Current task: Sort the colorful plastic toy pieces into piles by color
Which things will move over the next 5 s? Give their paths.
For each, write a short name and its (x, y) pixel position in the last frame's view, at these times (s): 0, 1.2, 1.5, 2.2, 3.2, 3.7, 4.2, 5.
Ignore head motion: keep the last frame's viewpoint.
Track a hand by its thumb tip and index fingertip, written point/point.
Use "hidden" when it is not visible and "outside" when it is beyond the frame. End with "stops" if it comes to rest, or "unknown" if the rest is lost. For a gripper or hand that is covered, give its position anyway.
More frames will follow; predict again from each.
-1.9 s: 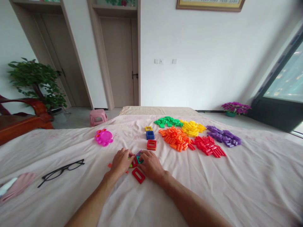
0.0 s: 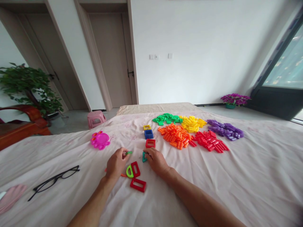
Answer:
teal triangle tile: (144, 157) (143, 155) (143, 161) (145, 158) (140, 153) (138, 153) (139, 153) (139, 156)
purple triangle tile: (128, 153) (135, 153) (135, 153) (133, 153) (136, 155) (135, 154) (136, 153) (134, 151)
left hand: (128, 155)/(128, 152) (132, 157)/(134, 156) (132, 157)/(134, 156) (131, 157)/(134, 156) (137, 159)/(138, 154) (135, 158)/(136, 157) (135, 158)/(136, 156) (131, 154)/(133, 154)
right hand: (146, 154)/(142, 153) (146, 157)/(147, 157) (150, 151)/(148, 154) (149, 154)/(144, 151) (144, 154)/(140, 154) (146, 156)/(139, 149) (146, 156)/(141, 155) (140, 158)/(142, 158)

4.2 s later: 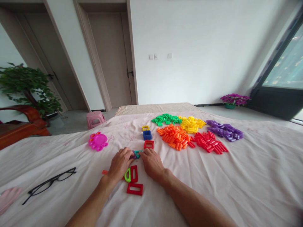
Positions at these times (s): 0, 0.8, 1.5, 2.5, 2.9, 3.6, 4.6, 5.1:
teal triangle tile: (137, 154) (137, 158) (138, 156) (135, 143) (140, 133) stops
purple triangle tile: (134, 154) (131, 152) (133, 155) (131, 143) (132, 139) (134, 132) stops
green, yellow and red semicircle tile stack: (127, 175) (127, 175) (127, 175) (127, 175) (127, 175) (127, 175) (133, 167) (134, 162)
left hand: (133, 159)/(134, 158) (129, 156)/(130, 155) (133, 159)/(136, 156) (133, 145)/(134, 144) (138, 135)/(139, 135) (130, 146)/(129, 148) (131, 174)/(131, 166) (136, 165)/(136, 161)
right hand: (144, 157)/(139, 156) (138, 160)/(140, 159) (143, 156)/(139, 157) (160, 147)/(155, 144) (160, 149)/(155, 145) (159, 147)/(155, 144) (146, 173)/(135, 163) (145, 167)/(137, 155)

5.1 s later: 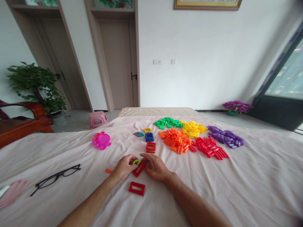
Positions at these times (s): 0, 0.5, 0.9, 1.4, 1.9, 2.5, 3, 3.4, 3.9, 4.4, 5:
green, yellow and red semicircle tile stack: (136, 162) (135, 153) (136, 155) (142, 156) (140, 157) (134, 154) (131, 153) (131, 154) (132, 154) (139, 154) (141, 157)
red rectangular tile: (140, 168) (153, 154) (162, 151) (159, 149) stops
thick red rectangular tile: (137, 188) (137, 188) (137, 188) (137, 188) (137, 188) (137, 188) (139, 183) (164, 146) (161, 147) stops
left hand: (138, 165)/(138, 161) (139, 156)/(137, 153) (139, 157)/(138, 152) unknown
right hand: (147, 168)/(139, 156) (156, 152)/(153, 148) (165, 147)/(161, 142) (148, 156)/(145, 152) (146, 156)/(145, 156) (147, 164)/(142, 156) (141, 186)/(136, 180) (162, 147)/(162, 145) (158, 149)/(161, 145) (144, 157)/(143, 151) (145, 155)/(141, 154)

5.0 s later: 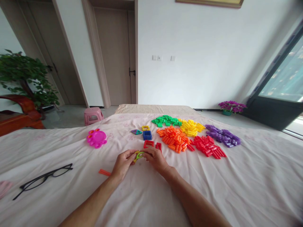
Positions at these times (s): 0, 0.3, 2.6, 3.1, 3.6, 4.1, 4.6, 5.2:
green, yellow and red semicircle tile stack: (138, 156) (139, 156) (144, 159) (140, 155) (141, 157) (142, 157) (156, 135) (156, 139)
right hand: (142, 154)/(139, 153) (143, 154)/(139, 154) (144, 153)/(139, 155) (139, 160)/(139, 149) (143, 157)/(137, 151) (145, 159)/(142, 158) (158, 138)/(159, 136) (126, 167)/(128, 164)

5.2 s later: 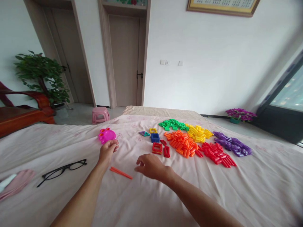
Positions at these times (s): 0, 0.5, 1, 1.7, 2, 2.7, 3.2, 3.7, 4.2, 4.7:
orange plastic stick: (121, 173) (122, 172) (162, 132) hidden hidden hidden hidden hidden hidden hidden
yellow square tile: (153, 131) (153, 131) (153, 131) (155, 130) (157, 130) (161, 130) stops
pink crab-shaped toy plate: (107, 136) (107, 136) (107, 136) (107, 136) (107, 136) (107, 136) (109, 136) (131, 131) (136, 135) (136, 135)
left hand: (118, 143)/(117, 141) (120, 145)/(119, 143) (121, 146)/(122, 145) (121, 146)/(123, 145) (121, 146)/(123, 145) (120, 144)/(122, 143) (114, 143)/(112, 140) (131, 136)/(131, 134) (133, 140)/(131, 136) (116, 153)/(115, 145)
right hand: (137, 167)/(139, 164) (134, 177)/(131, 173) (165, 138)/(163, 136) (159, 132)/(156, 132) (160, 130)/(158, 130) (147, 131)/(151, 129) (160, 154)/(156, 155) (166, 157)/(162, 157) (169, 154)/(165, 153) (166, 169)/(163, 169)

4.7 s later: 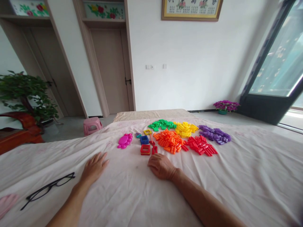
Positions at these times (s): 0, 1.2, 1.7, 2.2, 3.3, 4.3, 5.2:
stack of red square tiles: (145, 149) (145, 149) (145, 149) (145, 149) (111, 151) (109, 148) (109, 148)
red rectangular tile: (155, 150) (155, 150) (155, 150) (153, 152) (150, 154) (146, 158) (113, 161)
thick red rectangular tile: (155, 149) (155, 149) (155, 149) (153, 152) (150, 153) (146, 158) (113, 160)
left hand: (106, 161)/(105, 154) (112, 154)/(108, 150) (91, 156)/(94, 152) (140, 157)/(139, 146) (112, 155)/(110, 148) (147, 164)/(149, 153) (115, 163)/(115, 158)
right hand: (153, 167)/(150, 169) (136, 175)/(131, 179) (153, 152)/(150, 143) (153, 154)/(153, 145) (150, 159)/(147, 147) (154, 156)/(148, 144) (157, 153)/(152, 145)

